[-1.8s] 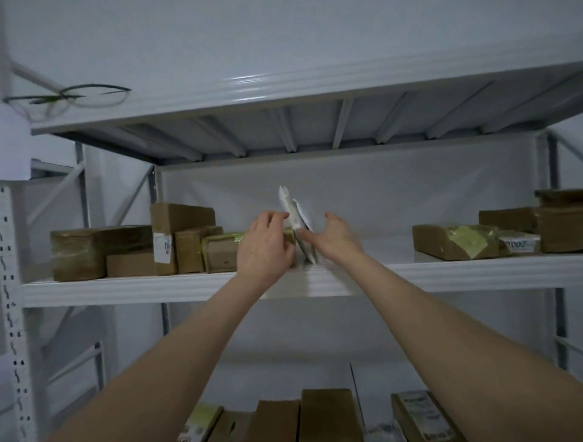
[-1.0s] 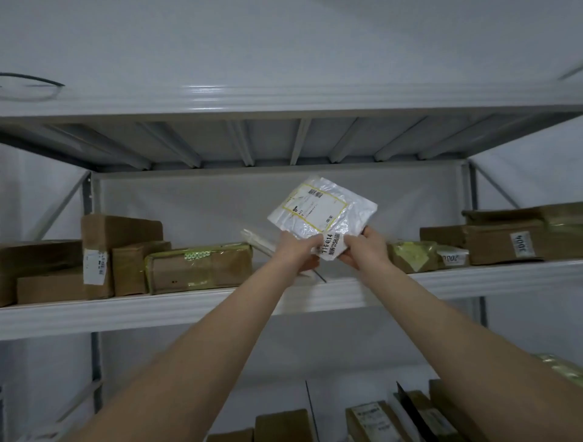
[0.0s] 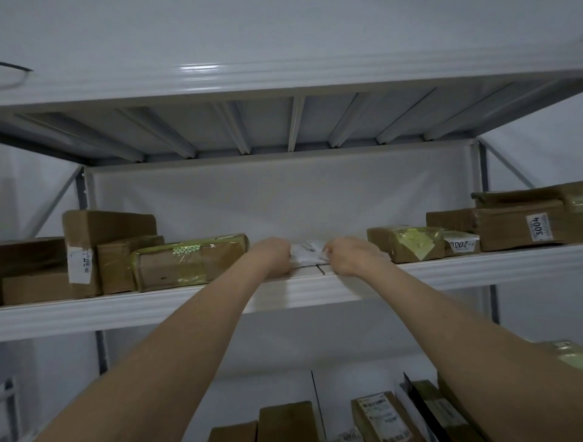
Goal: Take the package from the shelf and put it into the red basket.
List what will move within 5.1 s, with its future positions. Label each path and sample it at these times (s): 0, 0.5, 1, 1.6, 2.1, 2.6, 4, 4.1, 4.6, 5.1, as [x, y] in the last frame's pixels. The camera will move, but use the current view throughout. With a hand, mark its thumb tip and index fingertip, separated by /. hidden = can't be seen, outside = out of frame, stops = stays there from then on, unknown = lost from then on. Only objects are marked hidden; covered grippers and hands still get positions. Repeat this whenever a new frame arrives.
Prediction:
flat white mailer with yellow-bordered label: [316, 251] [321, 246] hidden hidden [354, 254] stops
white padded mailer with red stamp: [295, 256] [294, 227] [330, 224] [311, 217] [289, 227] [189, 366] hidden hidden hidden hidden
left hand: [292, 259]/[280, 260] [260, 207]/[267, 202] [282, 228]/[271, 210] [273, 231]/[264, 221] [250, 231]/[241, 225] [132, 380]/[125, 363] unknown
right hand: [332, 252]/[324, 252] [329, 249]/[336, 255] [343, 246]/[341, 234] [337, 235]/[340, 224] [317, 251]/[327, 229] [219, 384]/[238, 371] outside unknown

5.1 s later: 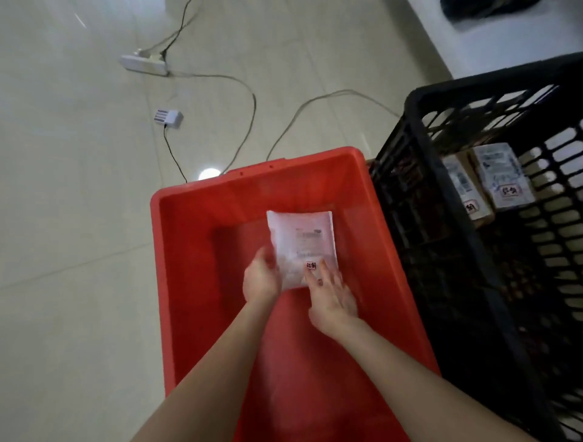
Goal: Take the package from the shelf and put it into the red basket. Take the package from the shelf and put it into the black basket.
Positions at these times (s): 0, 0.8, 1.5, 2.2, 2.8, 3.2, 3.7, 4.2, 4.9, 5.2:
left hand: [272, 265]/[266, 246] [310, 307]/[326, 260] unknown
right hand: [317, 303]/[306, 262] [359, 319]/[351, 266] unknown

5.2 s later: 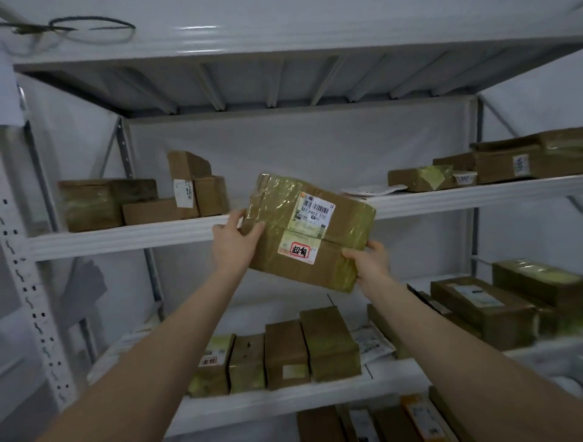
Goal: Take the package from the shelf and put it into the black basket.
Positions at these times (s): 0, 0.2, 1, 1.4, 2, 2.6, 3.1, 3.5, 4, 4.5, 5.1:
wide cardboard box with yellow tape: [308, 231] [307, 264] outside outside outside outside outside outside outside outside outside
left hand: [262, 219]/[243, 208] [259, 255]/[241, 256] outside outside unknown
right hand: [341, 251]/[360, 241] [350, 270]/[357, 258] outside outside outside outside outside outside outside outside outside

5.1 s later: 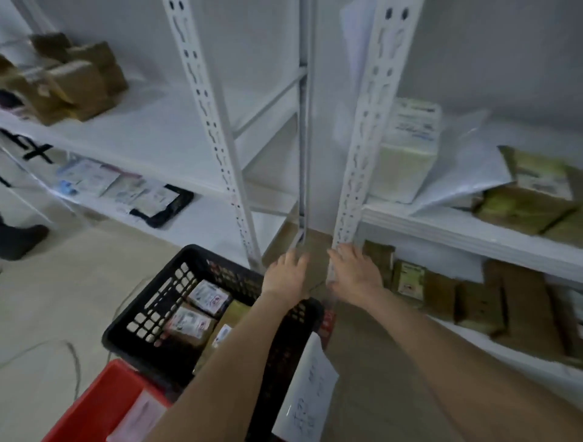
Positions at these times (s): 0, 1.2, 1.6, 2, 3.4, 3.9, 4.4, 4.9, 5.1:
small taped box with large white label: hidden hidden hidden hidden hidden hidden hidden outside [497, 310]
left hand: [306, 291]/[306, 251] outside unknown
right hand: [325, 281]/[328, 246] outside unknown

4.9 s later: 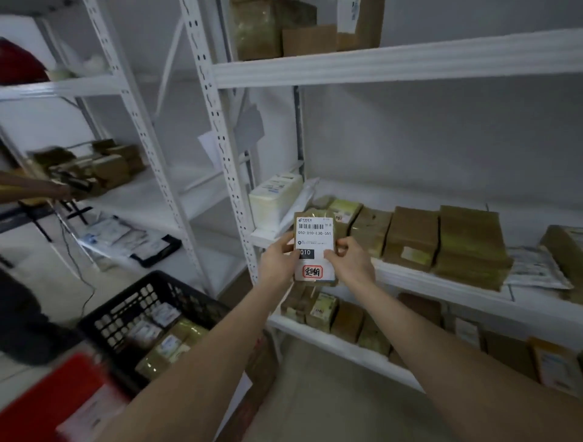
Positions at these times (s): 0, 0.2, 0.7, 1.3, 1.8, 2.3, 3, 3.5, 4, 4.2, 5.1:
small taped box with large white label: [314, 249] [268, 272] [174, 316] [133, 334] [85, 359] [139, 317] [163, 305] [165, 307] [165, 307] [165, 307] hidden
left hand: [301, 247]/[299, 229] [253, 274]/[252, 259] [154, 319]/[155, 309] [118, 342]/[116, 335] [71, 371]/[65, 359] [130, 325]/[133, 318] [156, 317]/[152, 314] [151, 324]/[150, 306] [203, 292]/[204, 266] [238, 278]/[240, 250] [361, 64]/[366, 29]
right hand: [326, 248]/[335, 244] [277, 271]/[285, 267] [178, 320]/[188, 307] [140, 328]/[147, 322] [97, 354]/[104, 346] [144, 318]/[148, 310] [174, 316]/[161, 306] [172, 316]/[164, 299] [211, 286]/[219, 264] [245, 273]/[253, 255] [377, 62]/[394, 18]

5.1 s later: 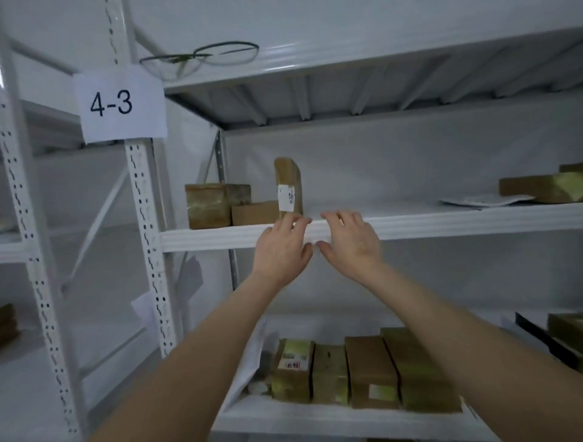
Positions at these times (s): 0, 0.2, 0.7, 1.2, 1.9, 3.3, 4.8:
flat brown box with white side sticker: [289, 189] [289, 189] [309, 193] [357, 185] [392, 191] [412, 204] [412, 204]
plain brown box with red-stamped label: [255, 213] [255, 213] [255, 213] [255, 213] [255, 213] [299, 214] [319, 187]
left hand: [308, 241]/[306, 218] [273, 193]/[269, 171] [289, 193]/[300, 180] [330, 187]/[322, 195] [391, 195]/[399, 192] [285, 199]/[272, 208] [290, 178]/[297, 163]
right hand: [318, 238]/[323, 211] [295, 193]/[307, 165] [307, 162]/[315, 164] [391, 181]/[403, 178] [405, 201]/[394, 189] [309, 194]/[317, 200] [349, 196]/[350, 182]

